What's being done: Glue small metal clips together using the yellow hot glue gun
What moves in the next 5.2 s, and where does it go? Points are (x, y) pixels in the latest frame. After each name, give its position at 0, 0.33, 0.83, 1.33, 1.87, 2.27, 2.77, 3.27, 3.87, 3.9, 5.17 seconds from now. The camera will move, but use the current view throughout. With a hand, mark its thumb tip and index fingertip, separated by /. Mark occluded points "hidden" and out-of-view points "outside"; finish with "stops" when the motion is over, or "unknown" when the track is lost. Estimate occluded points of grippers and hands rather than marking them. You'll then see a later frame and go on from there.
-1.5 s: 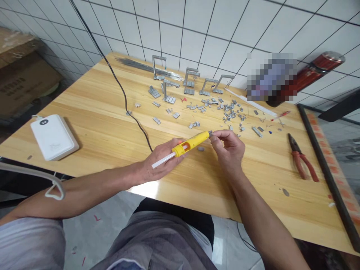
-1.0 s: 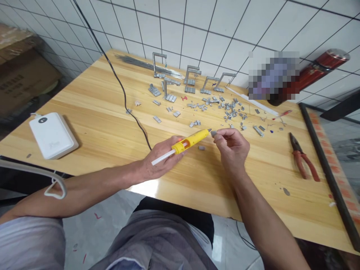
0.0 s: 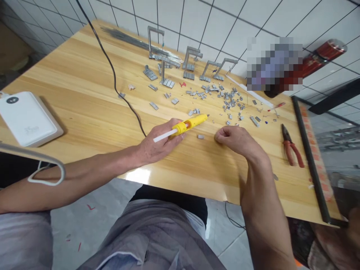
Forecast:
yellow hot glue gun: (189, 124) (189, 124) (190, 125) (192, 128) (193, 130) (193, 130) (193, 130) (193, 130) (195, 132) (195, 132) (194, 129)
small grey metal clip: hidden hidden hidden hidden hidden hidden hidden hidden (222, 126) (222, 125) (215, 124)
left hand: (184, 134)/(184, 131) (184, 135)/(184, 131) (185, 135)/(185, 133) (187, 138)/(186, 135) (187, 139)/(188, 136) (187, 139)/(188, 135) (188, 139)/(187, 135) (188, 139)/(187, 136) (188, 141)/(189, 137) (189, 141)/(190, 137) (188, 138)/(189, 135)
right hand: (220, 138)/(220, 142) (219, 139)/(221, 143) (218, 138)/(220, 142) (218, 134)/(219, 138) (217, 139)/(221, 143) (219, 137)/(222, 141) (220, 138)/(222, 140) (222, 139)/(224, 142) (222, 123)/(223, 127) (221, 123)/(223, 127) (212, 125)/(216, 124)

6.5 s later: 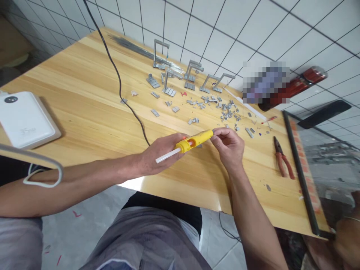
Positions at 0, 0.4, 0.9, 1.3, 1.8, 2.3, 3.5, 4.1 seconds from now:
yellow hot glue gun: (194, 141) (193, 140) (193, 140) (193, 139) (190, 132) (192, 135) stops
small grey metal clip: (214, 133) (213, 133) (214, 133) (214, 133) (217, 143) (216, 149) stops
left hand: (189, 149)/(190, 143) (189, 149)/(190, 144) (189, 149)/(189, 144) (189, 148)/(189, 143) (184, 142)/(185, 136) (186, 145)/(188, 140) stops
right hand: (211, 135)/(212, 134) (211, 135)/(212, 134) (211, 135)/(212, 134) (211, 136)/(212, 134) (216, 143)/(218, 144) (215, 149)/(218, 153) stops

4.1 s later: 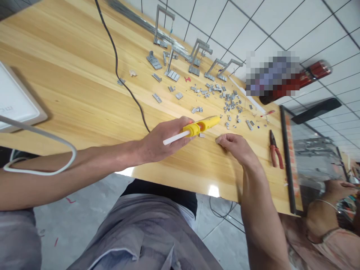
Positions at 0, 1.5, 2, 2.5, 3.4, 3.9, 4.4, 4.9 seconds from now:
yellow hot glue gun: (200, 126) (201, 128) (204, 127) (206, 132) (205, 129) (207, 132) (206, 125) (199, 115)
small grey metal clip: (217, 140) (218, 140) (232, 135) (229, 135) (227, 137) (225, 130) (227, 130) (222, 130)
left hand: (194, 136)/(194, 131) (194, 136)/(193, 131) (193, 137)/(194, 132) (195, 142)/(195, 136) (194, 141)/(196, 134) (195, 141)/(196, 136) (191, 134)/(191, 127) (185, 124)/(185, 113)
right hand: (217, 139)/(220, 144) (219, 140)/(222, 145) (233, 133)/(232, 137) (230, 132)/(230, 138) (227, 139)/(230, 138) (225, 133)/(228, 130) (225, 133)/(226, 127) (221, 133)/(222, 127)

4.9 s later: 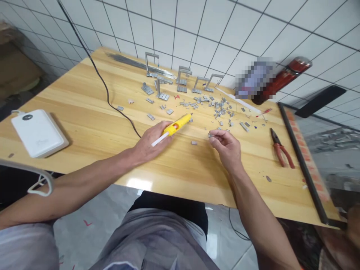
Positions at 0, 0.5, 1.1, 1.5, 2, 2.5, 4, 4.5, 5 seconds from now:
yellow hot glue gun: (177, 125) (184, 139) (119, 58) (119, 76) (120, 81) (117, 85) stops
small grey metal clip: (210, 135) (209, 136) (208, 135) (205, 137) (206, 135) (206, 139) (203, 143) stops
left hand: (173, 134)/(174, 126) (177, 146)/(181, 139) (122, 75)/(121, 63) (115, 83)/(115, 76) (122, 82)/(121, 77) (204, 145)/(207, 143) (205, 145)/(202, 143) (202, 142)/(198, 144) (200, 145)/(197, 143)
right hand: (209, 138)/(210, 133) (209, 138)/(209, 134) (208, 138)/(209, 135) (205, 139)/(205, 137) (206, 139)/(208, 135) (206, 144)/(206, 137) (205, 141)/(203, 140) (201, 144)/(201, 140) (201, 143)/(201, 144)

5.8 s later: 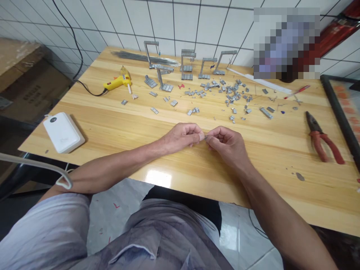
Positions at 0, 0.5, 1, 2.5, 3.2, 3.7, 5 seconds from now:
left hand: (206, 137)/(201, 140) (207, 138)/(200, 141) (204, 137)/(199, 143) (199, 142)/(198, 145) (202, 141)/(199, 145) (203, 141)/(201, 144) (200, 142)/(200, 145)

